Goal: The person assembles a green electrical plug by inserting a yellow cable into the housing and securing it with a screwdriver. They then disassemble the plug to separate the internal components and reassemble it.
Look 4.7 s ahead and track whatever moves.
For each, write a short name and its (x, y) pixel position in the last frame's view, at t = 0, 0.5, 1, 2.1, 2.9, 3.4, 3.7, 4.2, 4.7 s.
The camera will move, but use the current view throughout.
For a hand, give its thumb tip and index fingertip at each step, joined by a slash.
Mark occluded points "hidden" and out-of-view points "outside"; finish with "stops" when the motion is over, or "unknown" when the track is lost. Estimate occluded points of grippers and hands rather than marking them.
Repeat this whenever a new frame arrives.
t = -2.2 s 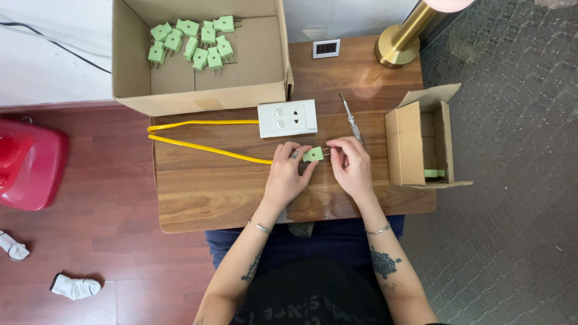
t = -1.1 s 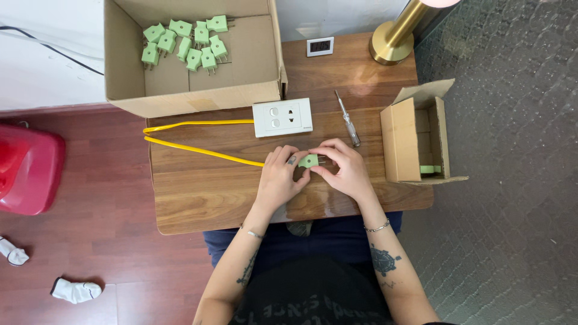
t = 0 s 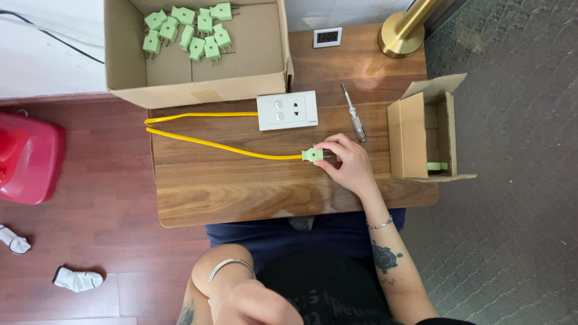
green plug cover half: (313, 155) (312, 154) (312, 153) (311, 154) (324, 135) (318, 136) (317, 137) (321, 133) (325, 129)
right hand: (314, 161)/(315, 149) (314, 160)/(315, 148) (314, 160)/(314, 149) (314, 161)/(314, 144) (325, 144)/(329, 129) (328, 140)/(320, 133) (327, 141)/(319, 134) (330, 138)/(324, 133) (332, 138)/(330, 132)

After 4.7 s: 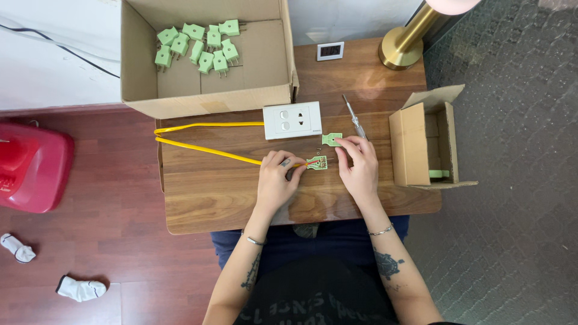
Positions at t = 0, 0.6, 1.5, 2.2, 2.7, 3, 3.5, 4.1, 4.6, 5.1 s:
metal plug prong: (329, 164) (329, 165) (329, 164) (328, 165) (328, 165) (330, 162) (332, 152) stops
left hand: (304, 166)/(303, 165) (304, 166)/(304, 165) (304, 166)/(304, 165) (304, 166)/(304, 165) (304, 166)/(304, 165) (304, 166)/(304, 165) (304, 166)/(304, 165) (294, 168)/(295, 167) (293, 152)/(292, 151) (283, 148)/(283, 147)
right hand: (338, 148)/(336, 143) (332, 159)/(331, 160) (339, 151)/(339, 151) (332, 168)/(331, 167) (331, 166)/(331, 168) (332, 164)/(333, 165) (339, 156)/(339, 158) (322, 169)/(324, 158) stops

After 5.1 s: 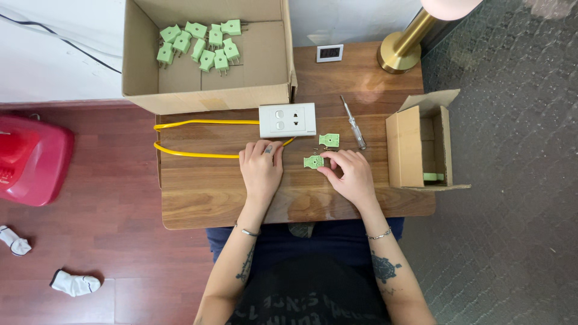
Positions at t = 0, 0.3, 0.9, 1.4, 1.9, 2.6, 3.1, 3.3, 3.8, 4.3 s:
metal plug prong: (327, 152) (327, 152) (327, 152) (329, 154) (324, 161) stops
left hand: (280, 146)/(280, 145) (278, 149)/(279, 146) (315, 171)/(309, 157) stops
right hand: (319, 168)/(321, 157) (318, 168)/(321, 157) (326, 162)/(326, 156) (334, 157)/(333, 156) (330, 161)/(329, 162) (329, 160)/(329, 161) (337, 152)/(337, 151) (336, 153)/(336, 155) (328, 160)/(329, 160) (326, 159)/(325, 159)

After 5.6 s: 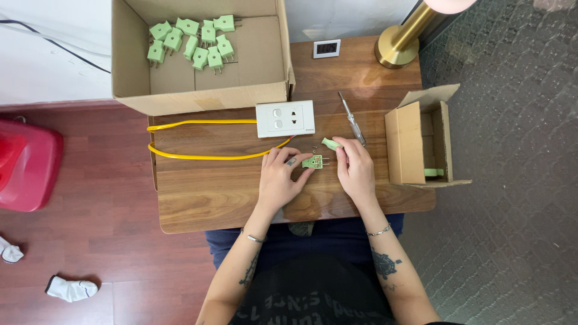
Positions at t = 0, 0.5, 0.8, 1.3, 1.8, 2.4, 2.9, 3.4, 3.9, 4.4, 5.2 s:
green plug cover half: (331, 144) (331, 145) (331, 145) (326, 151) (316, 161) stops
left hand: (311, 170)/(311, 157) (311, 170)/(311, 157) (311, 171)/(312, 156) (309, 171)/(310, 153) (306, 171)/(308, 151) (307, 171)/(310, 155) (311, 169)/(310, 163) (309, 170)/(312, 162) (299, 162)/(314, 154) (296, 164)/(299, 160) (298, 162)/(298, 162)
right hand: (337, 148)/(333, 139) (337, 149)/(337, 138) (332, 152)/(338, 138) (325, 158)/(330, 144) (317, 168)/(317, 154) (316, 169)/(317, 155) (319, 169)/(319, 159) (319, 170)/(322, 166) stops

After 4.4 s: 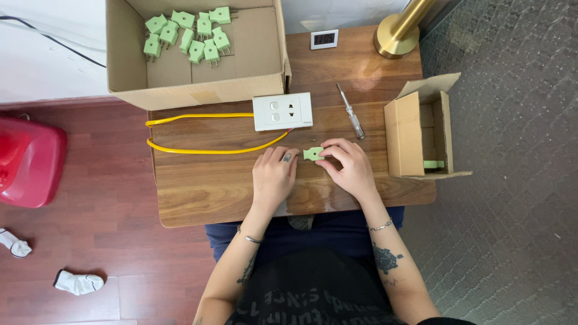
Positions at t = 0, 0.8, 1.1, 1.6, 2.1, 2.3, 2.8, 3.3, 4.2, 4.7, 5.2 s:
green plug base half: (313, 154) (313, 153) (313, 153) (320, 153) (317, 153) (318, 154) (319, 154) (307, 143) (302, 135) (307, 140) (307, 142)
green plug cover half: (313, 155) (313, 155) (313, 154) (320, 155) (317, 155) (318, 155) (319, 156) (311, 144) (303, 137) (310, 142) (309, 144)
metal plug prong: hidden hidden hidden hidden hidden hidden hidden (319, 133) (310, 126) (317, 130) (319, 133)
left hand: (294, 157)/(297, 154) (296, 155)/(296, 155) (296, 158)/(296, 156) (311, 155)/(311, 154) (310, 159)/(312, 154) (309, 160)/(313, 154) (306, 159)/(313, 155) (306, 154)/(306, 142) (303, 146)/(301, 138) (308, 149)/(306, 140) (308, 152)/(307, 142)
right hand: (318, 161)/(321, 157) (317, 160)/(321, 156) (318, 160)/(321, 156) (318, 159)/(321, 155) (318, 159)/(321, 156) (318, 160)/(321, 153) (320, 161)/(321, 148) (335, 144)/(331, 137) (316, 140)/(317, 141) (316, 143)/(317, 145) (312, 144)/(316, 146)

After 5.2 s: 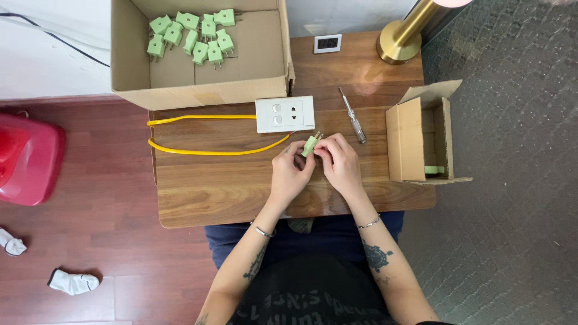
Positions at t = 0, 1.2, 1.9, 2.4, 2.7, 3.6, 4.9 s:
clear-handled screwdriver: (352, 115) (353, 117) (339, 169) (335, 169) stops
right hand: (314, 148)/(318, 149) (354, 133)/(363, 133) (345, 177)/(344, 174) (343, 178)/(340, 176) (341, 174)/(342, 170) (333, 175)/(337, 171) (337, 170)/(337, 161)

